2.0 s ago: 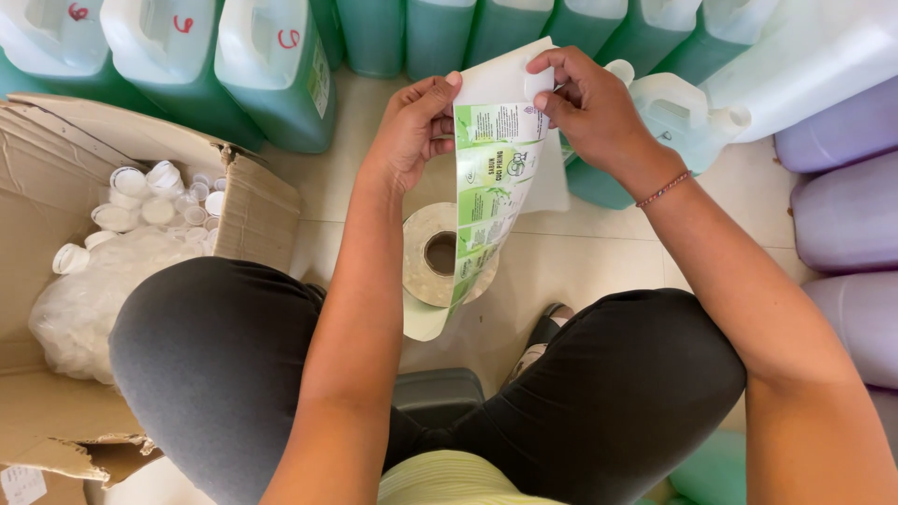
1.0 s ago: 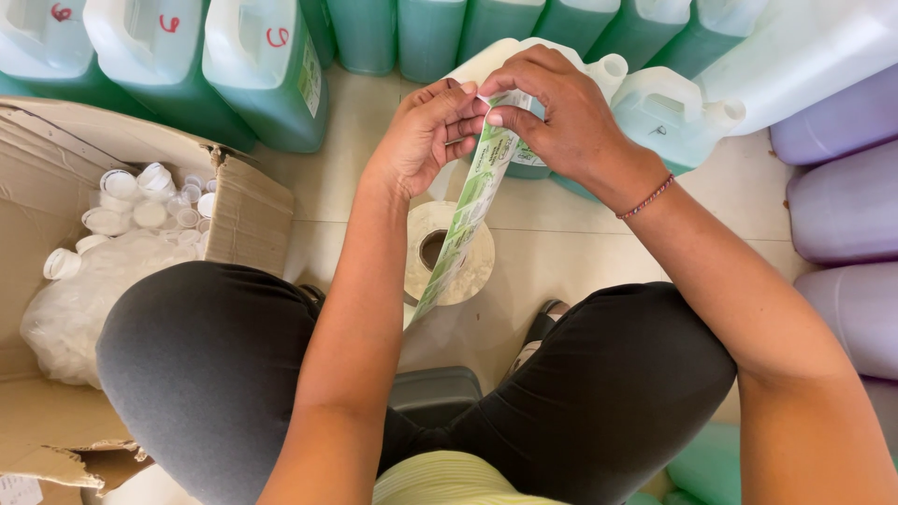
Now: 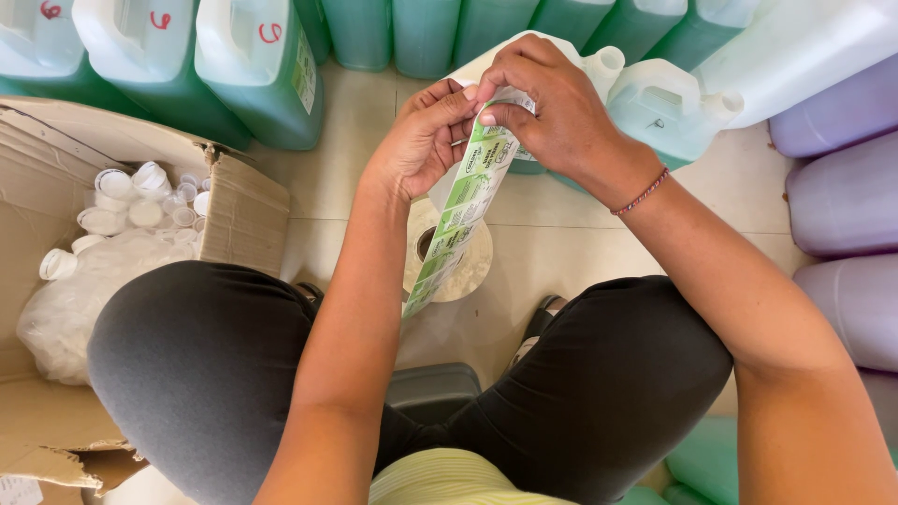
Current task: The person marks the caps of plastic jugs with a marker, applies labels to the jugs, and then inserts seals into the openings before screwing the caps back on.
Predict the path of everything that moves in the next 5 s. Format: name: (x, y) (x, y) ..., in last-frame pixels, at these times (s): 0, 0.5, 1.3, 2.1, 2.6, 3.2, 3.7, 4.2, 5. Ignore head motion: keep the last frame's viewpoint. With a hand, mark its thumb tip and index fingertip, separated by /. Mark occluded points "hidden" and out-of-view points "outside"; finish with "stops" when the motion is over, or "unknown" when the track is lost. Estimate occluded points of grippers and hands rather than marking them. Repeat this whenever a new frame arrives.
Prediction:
strip of green labels on white backing: (453, 224) (450, 224) (420, 208) (375, 202) stops
green and white product label: (485, 151) (487, 151) (446, 116) (607, 130) (611, 173) (625, 154) (624, 149) (624, 149) (632, 146)
left hand: (470, 89)/(475, 94) (462, 91)/(470, 98) (370, 104)/(380, 108) (486, 129)/(470, 97) (580, 158)/(577, 157) (599, 136)/(593, 134) (597, 133)/(589, 131) (605, 126)/(593, 130) (615, 146)/(621, 139)
right hand: (482, 119)/(489, 97) (479, 119)/(488, 97) (508, 106)/(510, 97) (679, 111)/(687, 105) (661, 178)/(665, 170) (668, 165)/(670, 158) (666, 157)/(667, 151) stops

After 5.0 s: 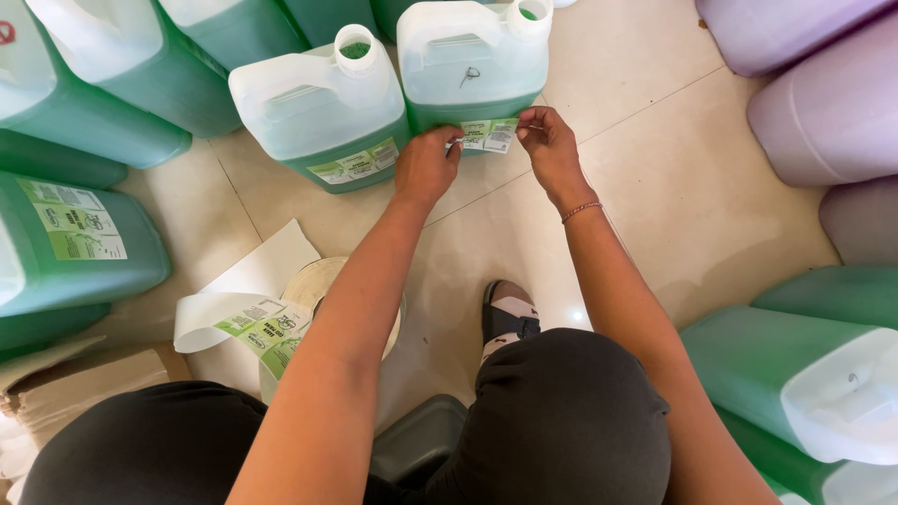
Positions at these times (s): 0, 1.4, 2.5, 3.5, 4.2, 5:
strip of green labels on white backing: (260, 325) (260, 325) (260, 325) (284, 378) (282, 327) (188, 351)
left hand: (457, 147)/(460, 134) (472, 155)/(487, 135) (409, 194)/(416, 173) (216, 338)/(149, 355) (208, 294)/(222, 282) (13, 385)/(127, 345)
right hand: (520, 131)/(519, 120) (509, 146)/(514, 134) (478, 149)/(462, 150) (484, 156)/(475, 159) (390, 175)/(381, 172) (93, 400)/(65, 322)

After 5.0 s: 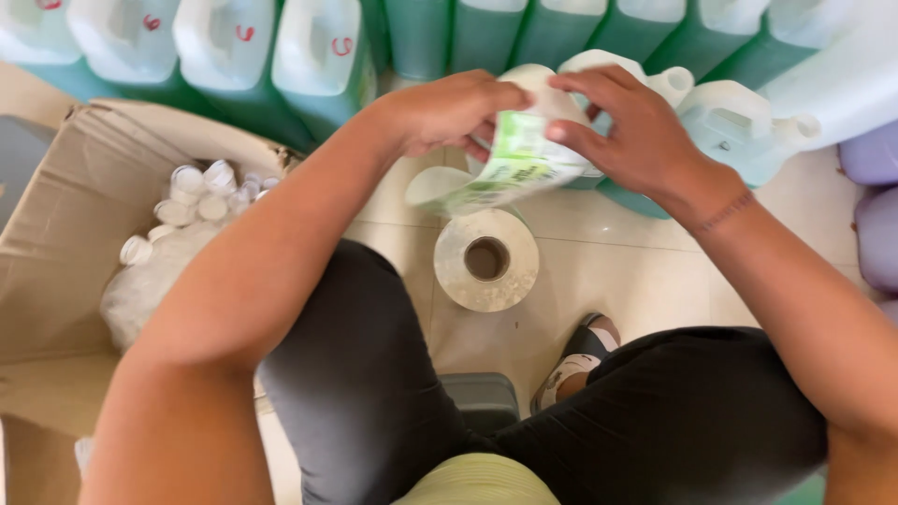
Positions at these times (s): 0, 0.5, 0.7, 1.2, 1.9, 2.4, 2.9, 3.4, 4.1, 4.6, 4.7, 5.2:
strip of green labels on white backing: (512, 161) (450, 221) (382, 208) stops
white screw caps: hidden hidden hidden hidden hidden hidden hidden hidden hidden hidden (247, 171) (239, 214)
left hand: (530, 96)/(537, 125) (230, 43)/(232, 50) (263, 192)/(251, 170) (332, 245)/(323, 218) (317, 221)/(308, 197) (303, 238)/(298, 229) (276, 226)/(266, 223) (267, 237)/(266, 226) (259, 210)/(241, 194) (255, 182)/(249, 156) (266, 193)/(258, 174) (249, 207)/(233, 204)
right hand: (547, 134)/(552, 85) (505, 210)/(513, 188) (506, 214)/(496, 164) (240, 187)/(229, 187) (350, 217)/(335, 208) (323, 219)/(304, 201) (266, 220)/(277, 215) (290, 216)/(292, 221) (247, 195)/(268, 210) (277, 178)/(272, 176) (283, 179)/(276, 176) (267, 190)/(268, 181)

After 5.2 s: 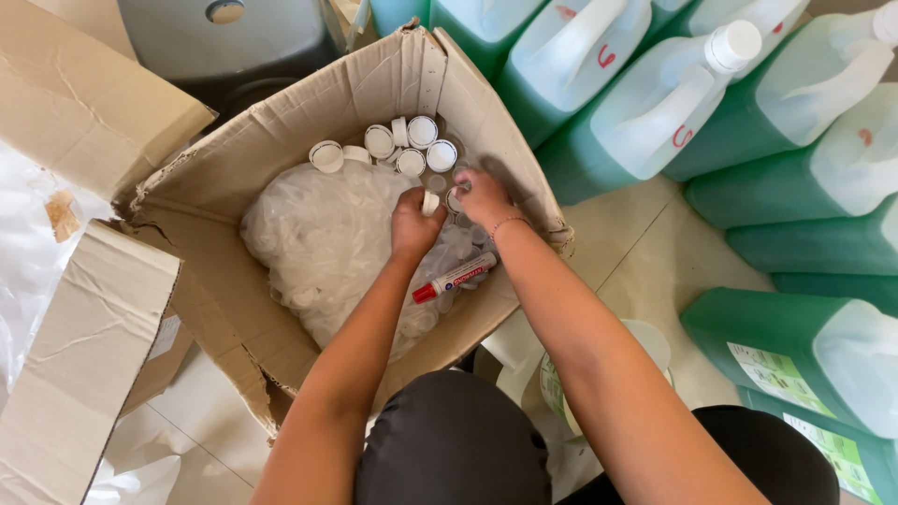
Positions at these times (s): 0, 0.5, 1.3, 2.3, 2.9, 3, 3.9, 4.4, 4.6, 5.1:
white marker with red cap: (455, 278) (455, 278) (455, 278) (455, 278) (447, 257) (448, 252) outside outside outside (870, 344)
white screw caps: (429, 203) (410, 207) (633, 215) (491, 226) (502, 228) (530, 228) outside outside outside (887, 382)
left hand: (445, 204)/(428, 189) (411, 185)/(408, 196) (685, 183)/(669, 156) (448, 245)/(436, 226) (435, 270)/(412, 241) (436, 256)/(413, 255) outside outside outside (897, 347)/(886, 344)
right hand: (454, 188)/(458, 178) (456, 193)/(459, 182) (671, 156)/(659, 149) (471, 220)/(482, 208) (491, 205)/(489, 210) (521, 202)/(513, 207) outside outside outside outside

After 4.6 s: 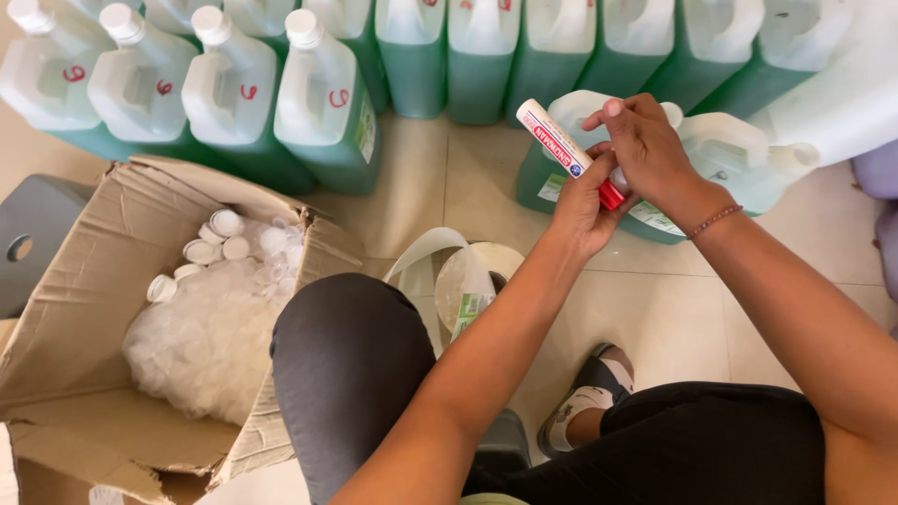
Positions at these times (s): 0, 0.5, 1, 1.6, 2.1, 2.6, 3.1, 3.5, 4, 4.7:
white marker with red cap: (568, 153) (528, 148) (528, 152) (533, 156) (543, 159) (519, 161) (512, 159) (525, 177) (490, 239) (537, 233)
white screw caps: (617, 177) (583, 160) (578, 162) (580, 172) (588, 178) (562, 183) (553, 185) (544, 219) hidden hidden
translucent plastic seal plug: hidden (584, 149) (664, 86) (663, 100) (662, 94) (655, 93) (652, 95) stops
left hand: (613, 152)/(613, 145) (560, 133)/(566, 134) (566, 142)/(562, 145) (572, 150)/(571, 152) (582, 157)/(579, 160) (555, 166)/(554, 160) (549, 168)/(548, 160) (551, 205)/(547, 194) (505, 260)/(496, 253) (551, 254)/(541, 248)
right hand: (615, 109)/(591, 131) (581, 164)/(578, 132) (667, 86)/(667, 73) (664, 96)/(663, 91) (664, 89)/(664, 87) (658, 92)/(655, 87) (659, 84)/(659, 77) (613, 112)/(616, 94) (502, 293)/(498, 253) (549, 276)/(541, 256)

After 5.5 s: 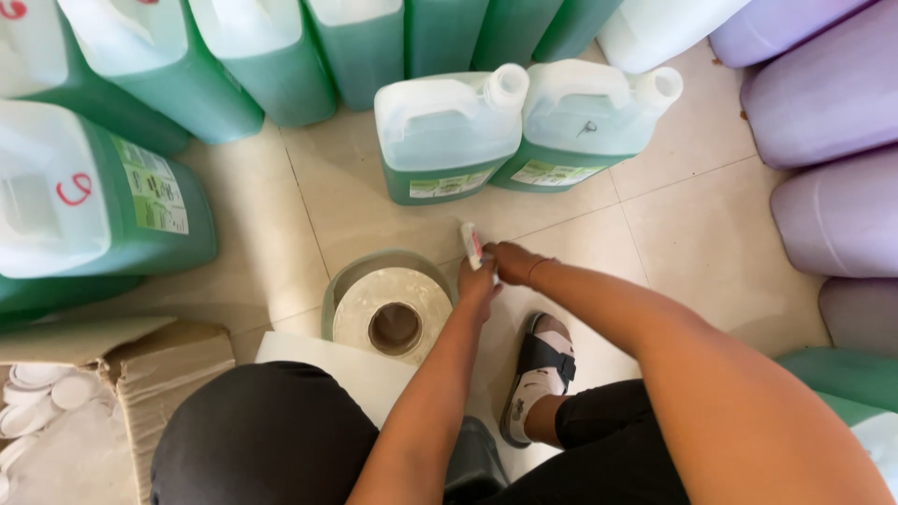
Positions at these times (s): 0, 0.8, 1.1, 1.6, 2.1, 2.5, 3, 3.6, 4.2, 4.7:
jug of green liquid with black mark: (584, 126) (584, 126) (584, 126) (584, 126) (584, 126) (584, 126) (584, 126) (582, 129) (589, 175) (561, 234)
white marker with red cap: (474, 251) (480, 256) (477, 284) stops
translucent plastic seal plug: hidden (498, 253) (676, 98) (697, 69) (706, 62) (697, 67) (703, 76) (703, 82) (721, 149) (687, 233)
left hand: (493, 257)/(485, 251) (502, 283)/(462, 249) (596, 192)/(603, 152) (704, 74)/(695, 75) (698, 68)/(697, 67) (713, 63)/(698, 72) (694, 68)/(689, 52) (697, 73)/(686, 71) (719, 153)/(657, 153) (691, 238)/(623, 234)
right hand: (497, 269)/(484, 252) (512, 257)/(502, 253) (663, 106)/(659, 97) (703, 71)/(711, 59) (719, 59)/(708, 71) (703, 60)/(702, 73) (717, 64)/(704, 70) (721, 73)/(707, 78) (733, 142)/(723, 148) (694, 228)/(681, 228)

